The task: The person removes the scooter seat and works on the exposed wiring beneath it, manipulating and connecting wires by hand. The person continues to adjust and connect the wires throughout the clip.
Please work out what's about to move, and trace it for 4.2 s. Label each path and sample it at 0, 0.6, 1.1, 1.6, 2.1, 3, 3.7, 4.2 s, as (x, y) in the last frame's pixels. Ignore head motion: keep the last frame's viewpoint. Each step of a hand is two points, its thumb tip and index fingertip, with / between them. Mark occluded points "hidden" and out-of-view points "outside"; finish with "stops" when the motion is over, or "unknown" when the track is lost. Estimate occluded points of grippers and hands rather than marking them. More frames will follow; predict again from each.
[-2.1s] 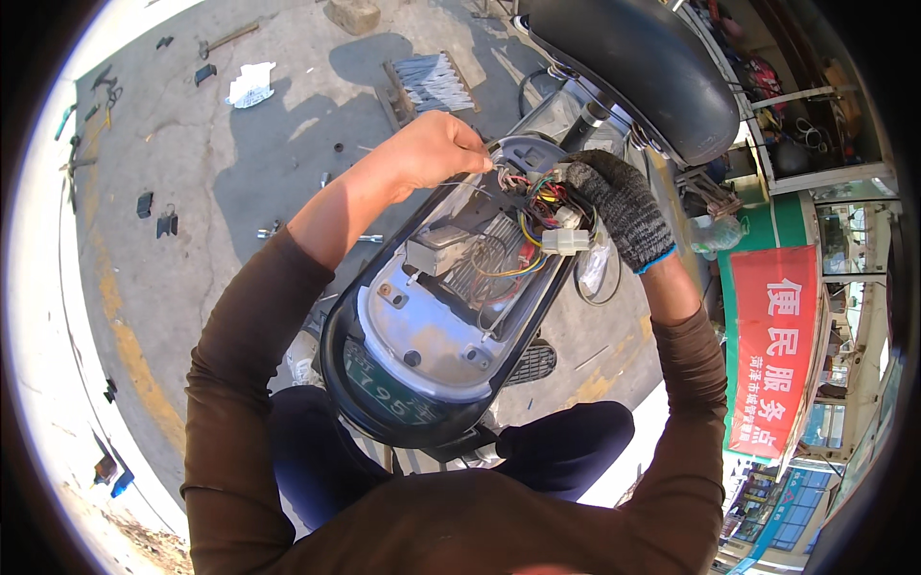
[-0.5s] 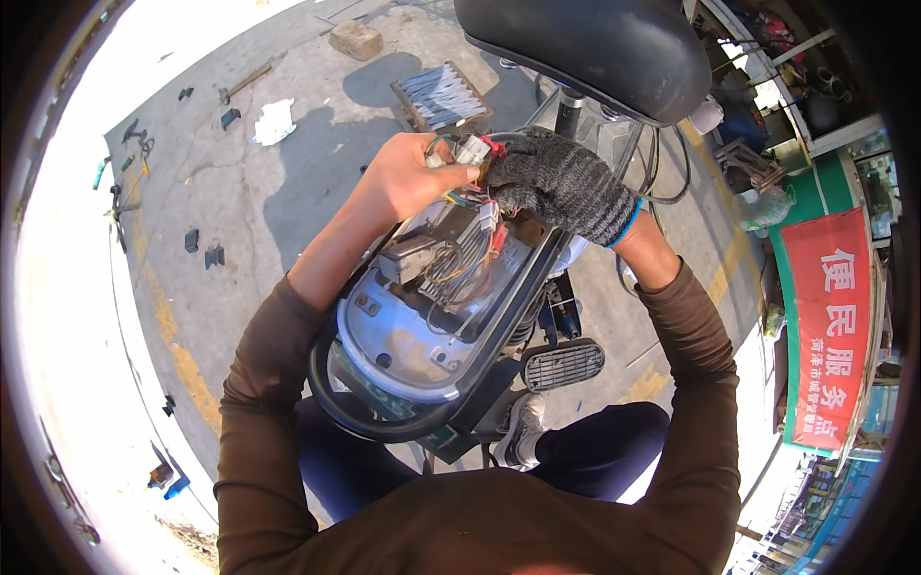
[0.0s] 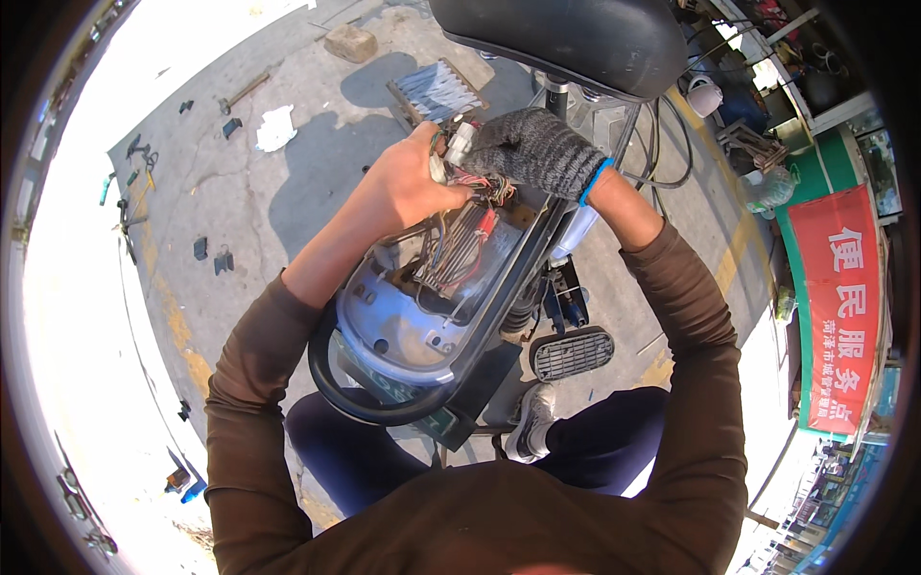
bundle of colored wires with white connectors: (472, 170) (475, 171) (471, 164) (469, 162) (472, 165) (470, 161) (472, 194) (459, 195)
left hand: (472, 191)/(441, 152) (463, 186)/(444, 155) (460, 189)/(448, 141) (451, 168)/(444, 144) (449, 175)/(435, 172) (448, 129)/(446, 153) (436, 222)/(436, 221) (424, 236)/(441, 220)
right hand: (481, 167)/(478, 149) (493, 183)/(493, 152) (501, 173)/(497, 150) (525, 181)/(505, 166) (536, 186)/(513, 173) (509, 182)/(507, 160) (534, 204)/(517, 187) (490, 233)/(482, 189)

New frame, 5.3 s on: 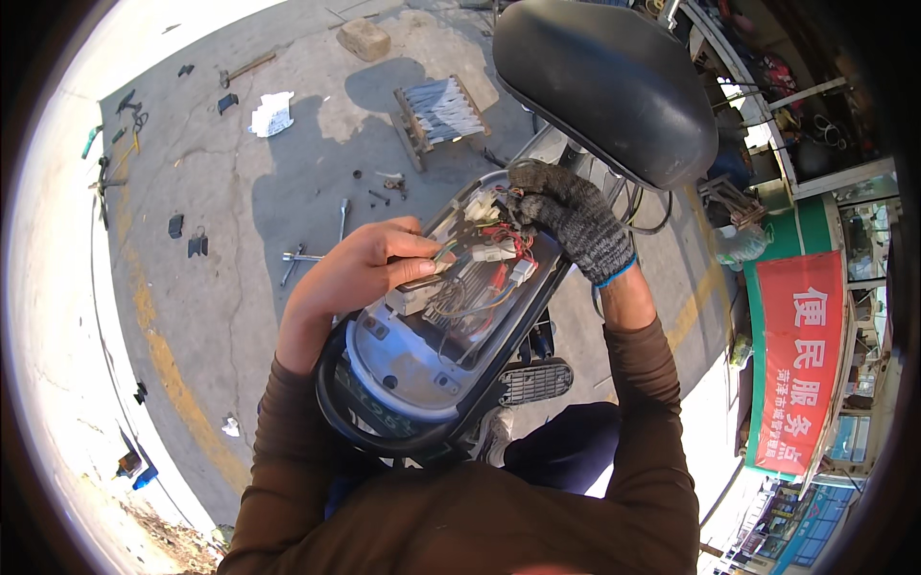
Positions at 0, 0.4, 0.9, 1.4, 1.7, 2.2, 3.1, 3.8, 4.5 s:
bundle of colored wires with white connectors: (495, 234) (500, 235) (491, 233) (494, 234) (484, 235) (479, 224) (485, 228) (480, 234) (496, 234)
left hand: (434, 270)/(448, 258) (432, 271)/(450, 258) (431, 256)/(442, 252) (430, 247)/(442, 242) (427, 246)/(445, 241) (423, 252)/(438, 230) (393, 217)/(401, 215) (433, 291)/(430, 276) (430, 267)/(428, 264)
right hand: (523, 205)/(515, 179) (533, 219)/(523, 205) (527, 242)/(523, 204) (531, 213)/(533, 188) (527, 290)/(519, 256) (514, 245)/(510, 219) (547, 219)/(541, 198) (516, 286)/(491, 265) (519, 186)/(508, 166)

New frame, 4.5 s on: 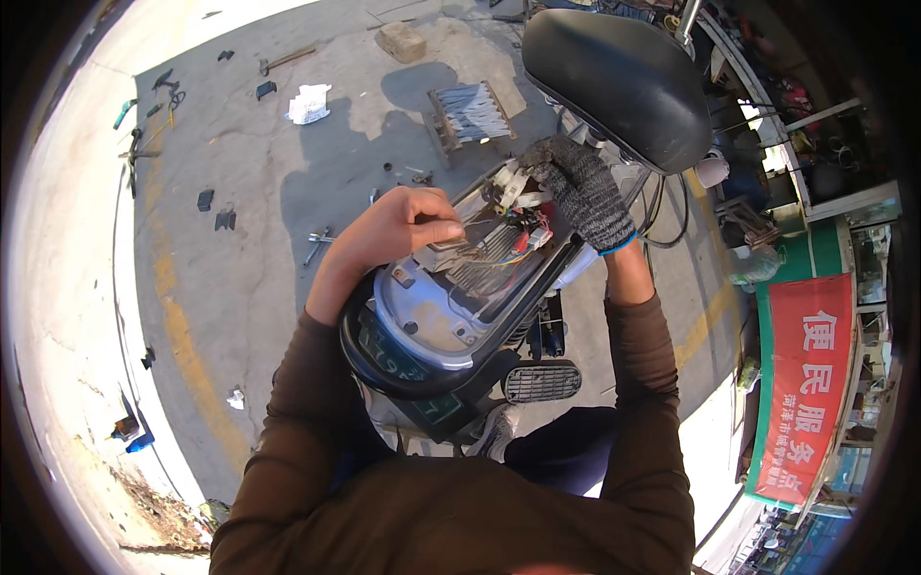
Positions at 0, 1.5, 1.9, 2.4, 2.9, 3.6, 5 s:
left hand: (457, 233)/(455, 233) (466, 236)/(470, 233) (470, 239)/(475, 234) (472, 240)/(486, 230) (473, 241)/(502, 224) (466, 233)/(486, 215) (453, 230)/(471, 222)
right hand: (541, 171)/(532, 153) (543, 150)/(537, 136) (523, 184)/(528, 172) (543, 168)/(538, 166) (542, 141)/(520, 148) (528, 201)/(520, 180) (520, 181)/(510, 170)

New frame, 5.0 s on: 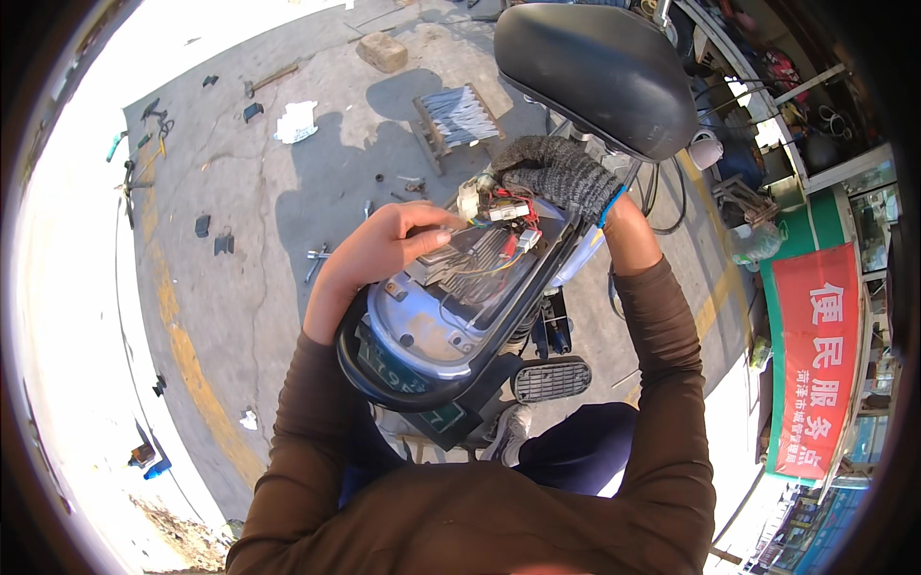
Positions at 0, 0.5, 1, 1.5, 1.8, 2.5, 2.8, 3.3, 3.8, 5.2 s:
bundle of colored wires with white connectors: (502, 207) (493, 224) (494, 228) (481, 232) (501, 227) (499, 198) (493, 194) (499, 202) stops
left hand: (442, 240)/(460, 229) (446, 241)/(458, 235) (449, 241)/(460, 235) (451, 245)/(465, 228) (452, 241)/(469, 219) (491, 191)/(491, 199) (488, 172)/(490, 192) (496, 182)/(494, 205) (494, 175)/(491, 198) (493, 171)/(502, 194)
right hand: (506, 183)/(496, 173) (521, 217)/(500, 199) (538, 242)/(513, 220) (494, 247)/(483, 211) (508, 209)/(499, 187) (503, 165)/(491, 149) (496, 148)/(490, 142) (495, 157)/(485, 146) (505, 154)/(497, 148) (511, 165)/(497, 148)

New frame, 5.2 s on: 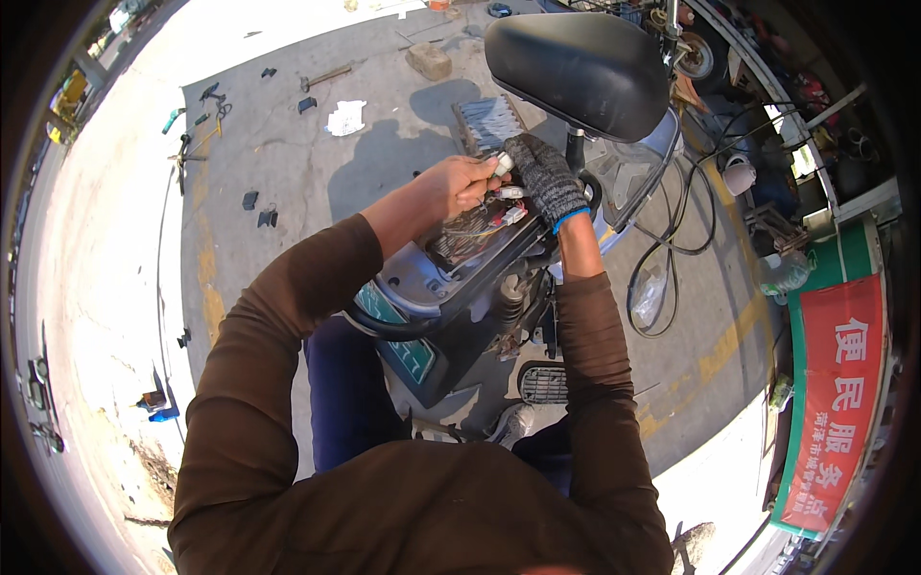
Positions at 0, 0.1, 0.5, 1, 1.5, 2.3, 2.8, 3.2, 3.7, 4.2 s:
bundle of colored wires with white connectors: (507, 190) (506, 187) (509, 189) (514, 195) (526, 200) (519, 200) (520, 207) (520, 197) stops
left hand: (498, 158)/(508, 181) (498, 156)/(508, 179) (498, 166)/(501, 190) (500, 181)/(502, 201) (515, 196)/(511, 209) (517, 182)/(516, 204) (515, 190)/(515, 210) (503, 191)/(515, 200) (495, 195)/(517, 196) (495, 194)/(517, 195)
right hand: (517, 156)/(507, 142) (518, 159)/(508, 143) (519, 166)/(510, 156) (526, 183)/(514, 167) (538, 200)/(521, 176) (527, 202)/(512, 178) (534, 208)/(514, 179) (542, 191)/(532, 172) (552, 182)/(539, 171) (552, 179)/(542, 170)

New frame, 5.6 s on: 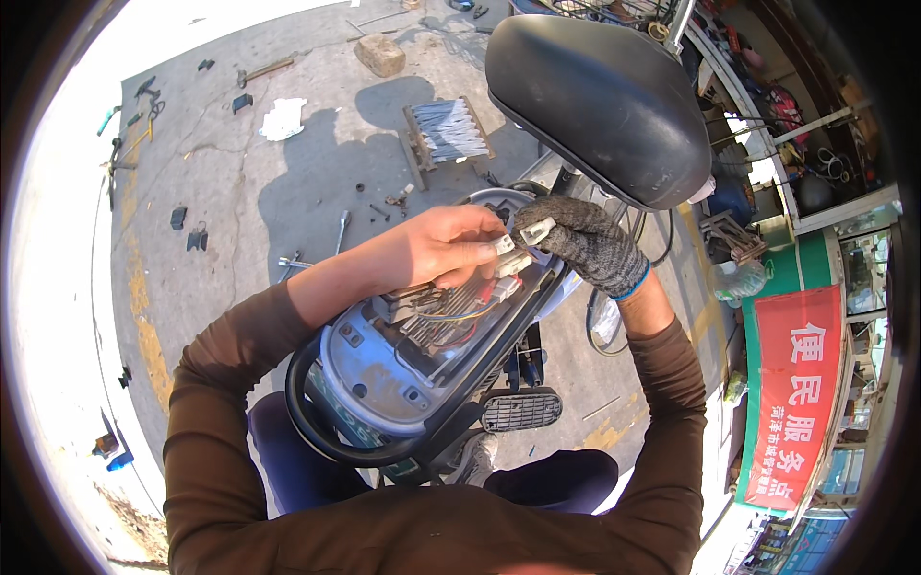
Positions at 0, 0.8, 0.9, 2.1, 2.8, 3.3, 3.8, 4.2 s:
bundle of colored wires with white connectors: (514, 254) (508, 254) (509, 254) (503, 263) (485, 250) (482, 254) (497, 240) (497, 243)
left hand: (490, 251)/(509, 245) (493, 242)/(492, 252) (494, 241)/(493, 251) (494, 255)/(499, 234) (460, 263)/(471, 237) (456, 277)/(467, 254) (455, 232)/(456, 220) (500, 214)/(481, 213)
right hand: (542, 245)/(522, 221) (528, 252)/(503, 221) (528, 252)/(503, 218) (525, 265)/(499, 240) (519, 275)/(515, 245) (500, 300)/(505, 252) (513, 279)/(521, 225) (516, 267)/(515, 226)

